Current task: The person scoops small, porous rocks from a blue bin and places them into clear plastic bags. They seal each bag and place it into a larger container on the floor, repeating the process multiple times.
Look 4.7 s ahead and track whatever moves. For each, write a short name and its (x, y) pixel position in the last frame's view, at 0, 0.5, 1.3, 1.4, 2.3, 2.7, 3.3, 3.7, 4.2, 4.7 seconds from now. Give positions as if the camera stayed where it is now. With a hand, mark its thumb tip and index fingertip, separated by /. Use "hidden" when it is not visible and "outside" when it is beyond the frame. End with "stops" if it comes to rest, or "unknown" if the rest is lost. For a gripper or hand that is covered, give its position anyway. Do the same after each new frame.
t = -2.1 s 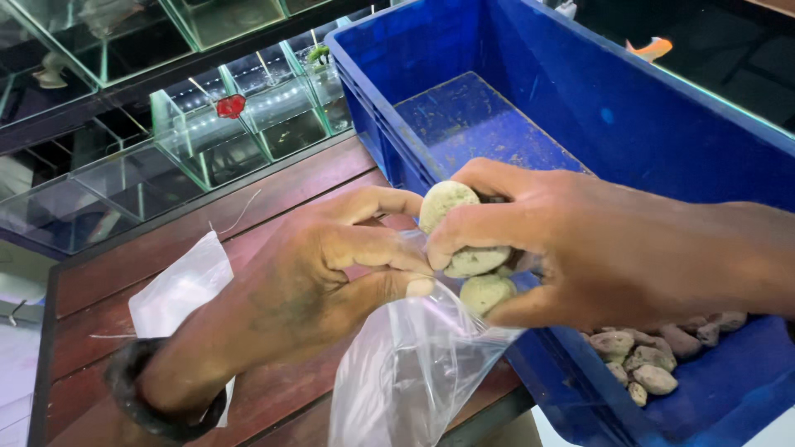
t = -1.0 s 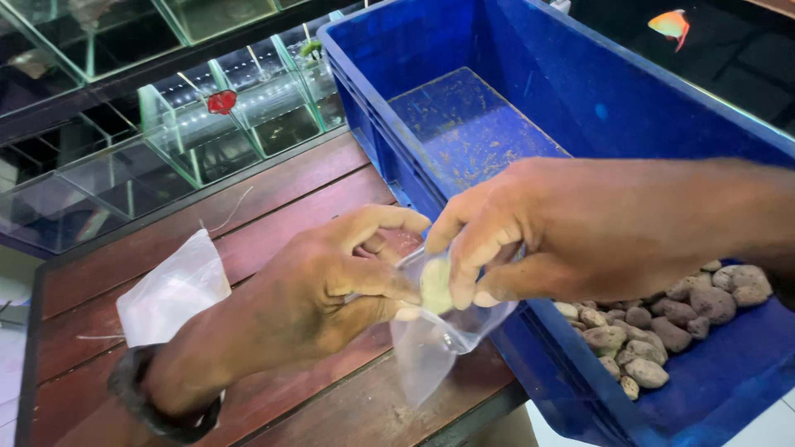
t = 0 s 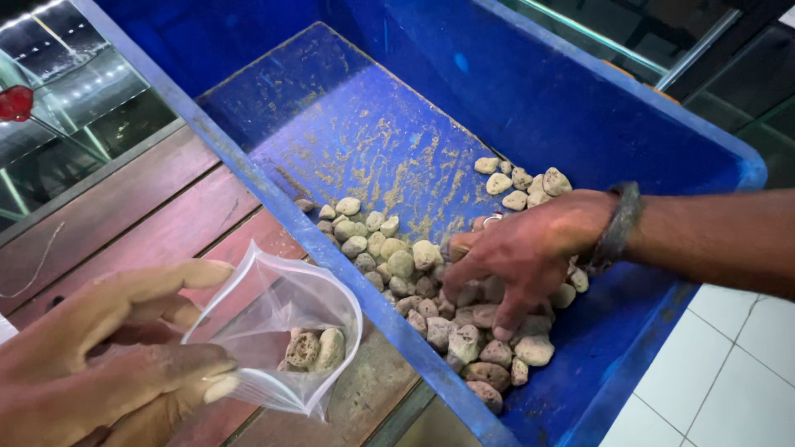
clear zip bag: (286, 333) (286, 342) (280, 360) (284, 359) (255, 370) (234, 403) (270, 358) (267, 349) (269, 349) (267, 369)
handful of porous rocks: (313, 350) (311, 358) (298, 373) (299, 374) hidden hidden hidden hidden hidden hidden
handful of porous rocks: hidden hidden hidden (513, 320) (203, 200) (241, 327) hidden hidden hidden hidden
handful of porous rocks: hidden hidden hidden hidden hidden hidden hidden hidden (434, 308) (441, 230)
left hand: (219, 380)/(241, 351) (197, 425)/(245, 352) outside/(260, 384) (214, 428)/(251, 388) (218, 359)/(225, 354) (198, 388)/(224, 369) (198, 423)/(230, 409) (199, 430)/(237, 402) outside/(231, 408) (214, 433)/(245, 403)
right hand: (502, 339)/(452, 303) (510, 338)/(473, 331) (532, 346)/(520, 328) (543, 334)/(524, 334) (205, 250)/(210, 240) (192, 310)/(221, 331) (417, 291)/(356, 227) (415, 318)/(347, 264) (443, 350)/(412, 330) (448, 257)/(435, 256)

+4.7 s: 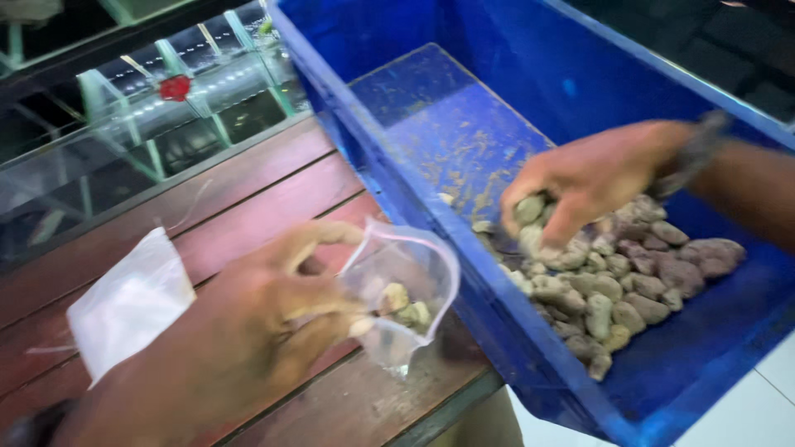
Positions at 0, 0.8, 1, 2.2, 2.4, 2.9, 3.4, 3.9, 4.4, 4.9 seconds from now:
clear zip bag: (400, 292) (373, 332) (363, 327) (210, 426) (233, 375) (247, 361) (249, 349) (226, 383) (207, 411) (215, 403)
handful of porous rocks: (537, 223) (370, 265) hidden hidden hidden hidden hidden hidden hidden hidden
left hand: (359, 328)/(379, 315) (354, 315)/(352, 327) (341, 315)/(348, 318) (138, 395)/(128, 394) (150, 339)/(125, 321) (184, 369)/(152, 312) (223, 353)/(229, 340) (172, 344)/(179, 332) (186, 359)/(178, 343) (104, 383)/(88, 372)
right hand: (540, 247)/(525, 247) (349, 248)/(393, 247) (370, 339)/(405, 313) (244, 343)/(259, 330) (187, 293)/(192, 256) (264, 352)/(262, 320) (264, 340)/(272, 329) (236, 311)/(236, 295) (196, 361)/(184, 344) (212, 346)/(203, 339)

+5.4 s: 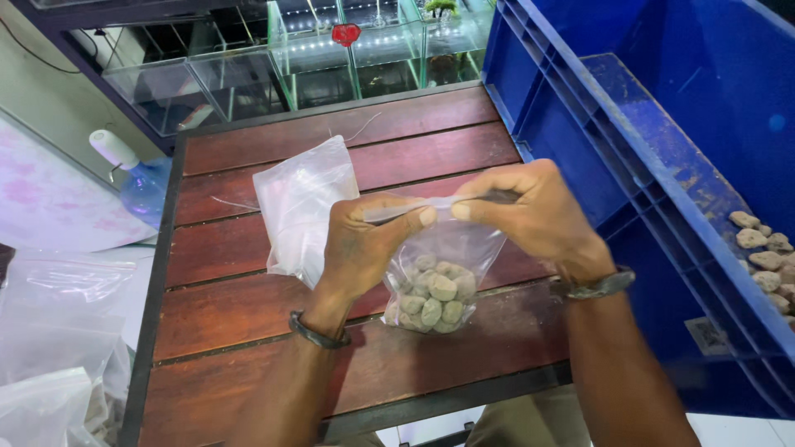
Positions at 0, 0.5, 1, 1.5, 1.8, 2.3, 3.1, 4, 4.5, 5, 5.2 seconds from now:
clear zip bag: (437, 266) (452, 267) (393, 329) outside outside outside outside hidden hidden hidden hidden
bundle of empty plastic bags: (304, 209) (304, 209) (304, 209) (304, 209) (304, 209) (304, 209) (304, 209) (304, 209) (314, 209) stops
left hand: (439, 215)/(431, 204) (433, 221)/(431, 214) (353, 367)/(330, 307) outside outside outside outside (244, 302)/(248, 294) (319, 248)/(296, 208) (314, 244)/(297, 202) (318, 249)/(298, 202)
right hand: (462, 215)/(455, 203) (530, 200)/(535, 172) unknown

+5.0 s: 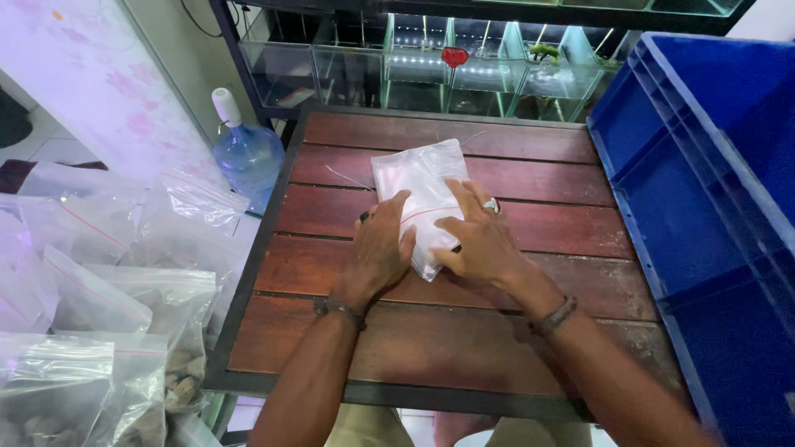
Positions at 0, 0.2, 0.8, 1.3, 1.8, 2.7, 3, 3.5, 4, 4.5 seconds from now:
clear zip bag: hidden hidden hidden (422, 233) (400, 248) (401, 264) (444, 302) (456, 296) (419, 320) (435, 324)
bundle of empty plastic bags: (425, 199) (425, 199) (419, 201) (412, 192) (406, 203) stops
left hand: (413, 229)/(409, 189) (415, 235)/(412, 189) (431, 231)/(436, 223) (423, 240)/(437, 234) (302, 187)/(307, 192) (319, 190)/(311, 184) (496, 344)/(480, 308) (496, 337)/(496, 331) (495, 335)/(493, 334) (498, 338)/(485, 364)
right hand: (438, 248)/(440, 225) (438, 239)/(437, 233) (435, 243)/(443, 227) (435, 231)/(429, 213) (443, 243)/(443, 215) (457, 288)/(451, 289) (514, 303)/(515, 327) (490, 347)/(500, 335) (510, 344)/(501, 340) (520, 335)/(508, 340)

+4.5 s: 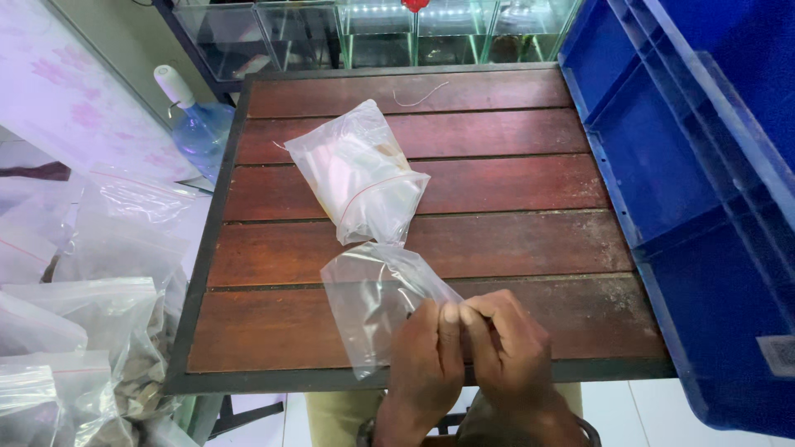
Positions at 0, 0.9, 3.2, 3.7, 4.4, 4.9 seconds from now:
clear zip bag: (385, 304) (466, 241) (696, 263) (761, 256) (742, 207) (724, 226)
left hand: (454, 310)/(444, 338) (484, 272)/(476, 266) (651, 252)/(665, 226) (725, 212)/(687, 198) (738, 171)/(699, 175) (740, 195)/(721, 191)
right hand: (470, 309)/(460, 314) (510, 268)/(509, 231) outside outside outside (782, 154)/(743, 139)

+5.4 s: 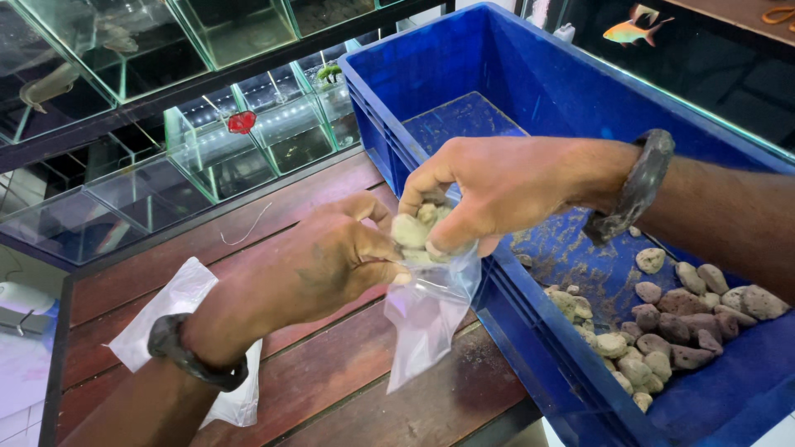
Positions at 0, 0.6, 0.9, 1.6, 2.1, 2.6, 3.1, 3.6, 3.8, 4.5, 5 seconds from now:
clear zip bag: (429, 304) (424, 256) (437, 255) (449, 265) (444, 271) (429, 264) (429, 281) (431, 249) (437, 255) (443, 249) (437, 259)
handful of porous rocks: (420, 231) (417, 287) (428, 278) (435, 272) (427, 280) hidden hidden hidden hidden hidden hidden
handful of porous rocks: hidden hidden hidden (588, 346) (585, 330) (495, 191) hidden hidden hidden hidden hidden
handful of porous rocks: hidden hidden hidden hidden hidden hidden hidden hidden hidden (579, 328) (564, 202)
left hand: (405, 277)/(405, 283) (388, 281)/(390, 267) (402, 281)/(408, 255) (420, 297)/(419, 290) (419, 306)/(408, 299) (408, 273)/(405, 272) (406, 278)/(413, 273) (389, 236)/(394, 229) (406, 256)/(410, 250) (411, 251)/(422, 247) (418, 265)/(417, 259)
right hand: (439, 245)/(415, 240) (547, 229)/(558, 239) (589, 377)/(538, 328) (629, 386)/(566, 370) (597, 367)/(570, 363) (470, 235)/(463, 224) (418, 233)/(414, 237) (610, 297)/(615, 260) (592, 324)/(604, 306) (603, 360)/(578, 351) (541, 247)/(533, 236)

